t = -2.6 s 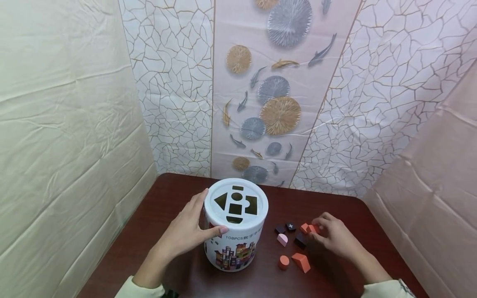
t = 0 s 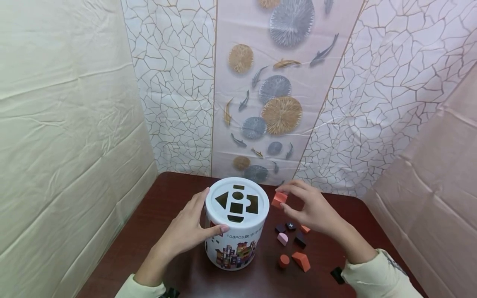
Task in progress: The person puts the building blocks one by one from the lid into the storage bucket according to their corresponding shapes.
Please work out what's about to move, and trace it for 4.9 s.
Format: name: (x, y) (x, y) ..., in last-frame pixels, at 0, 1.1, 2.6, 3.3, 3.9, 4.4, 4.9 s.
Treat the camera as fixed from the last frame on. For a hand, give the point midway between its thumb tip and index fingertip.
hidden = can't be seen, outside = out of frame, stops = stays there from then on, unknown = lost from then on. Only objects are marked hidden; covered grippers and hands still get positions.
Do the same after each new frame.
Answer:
orange cube block: (279, 199) (255, 197) (239, 202) (237, 205) hidden hidden hidden
right hand: (283, 198) (259, 197) (242, 201) (240, 204) (247, 206) (260, 208) (276, 207)

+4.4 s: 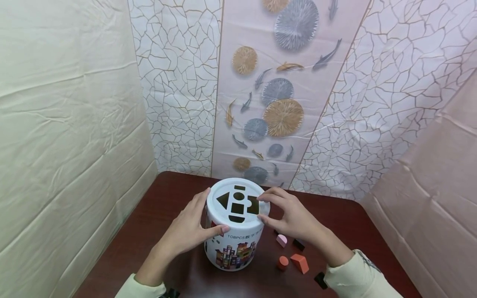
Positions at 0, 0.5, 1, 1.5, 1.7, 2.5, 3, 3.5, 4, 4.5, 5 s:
right hand: (262, 209) (277, 208) (288, 211) (296, 214) (300, 216) (310, 225) (313, 233) (308, 245) (300, 259) stops

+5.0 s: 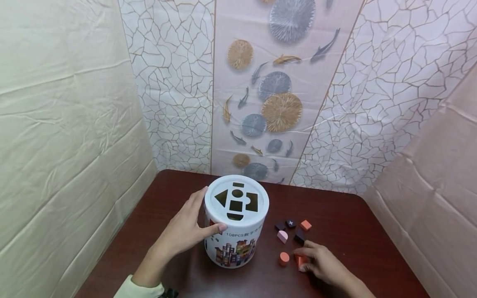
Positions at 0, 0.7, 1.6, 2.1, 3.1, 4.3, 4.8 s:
orange triangular block: (301, 262) (303, 261) (303, 247) (302, 235) (288, 213) (267, 196) (254, 193)
right hand: (298, 258) (300, 259) (304, 246) (306, 234) (293, 211) (272, 196) (260, 192)

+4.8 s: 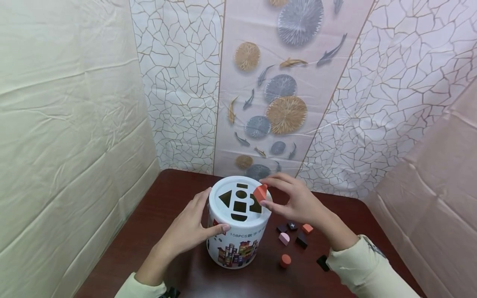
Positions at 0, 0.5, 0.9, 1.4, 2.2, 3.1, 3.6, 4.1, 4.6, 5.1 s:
orange triangular block: (261, 194) (250, 192) (241, 192) (229, 192) (226, 194) hidden hidden hidden hidden hidden
right hand: (265, 193) (255, 193) (246, 192) (235, 191) (231, 194) (247, 197) (270, 198) (288, 200) (300, 206) (309, 213)

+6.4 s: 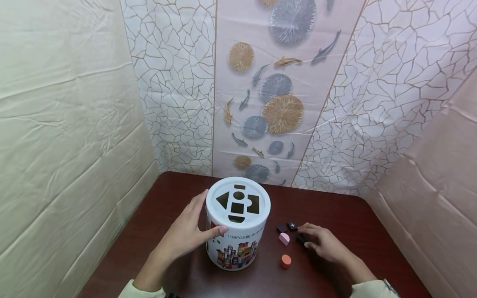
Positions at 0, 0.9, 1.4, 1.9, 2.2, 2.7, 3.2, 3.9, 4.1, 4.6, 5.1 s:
dark purple triangular block: (301, 241) (301, 241) (304, 231) (306, 226) (305, 224) (301, 217) (294, 210) (280, 202) (276, 200) (265, 199) (252, 196)
right hand: (304, 235) (304, 237) (308, 229) (310, 224) (310, 220) (308, 215) (300, 207) (287, 199) (283, 198) (272, 196) (260, 194)

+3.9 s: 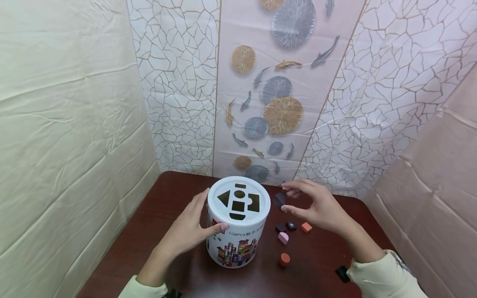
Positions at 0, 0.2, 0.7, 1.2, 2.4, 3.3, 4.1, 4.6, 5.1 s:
dark purple triangular block: (280, 199) (277, 198) (265, 196) (254, 194) (234, 192) (224, 193) stops
right hand: (287, 197) (283, 196) (273, 194) (261, 192) (239, 190) (232, 191) (231, 194) stops

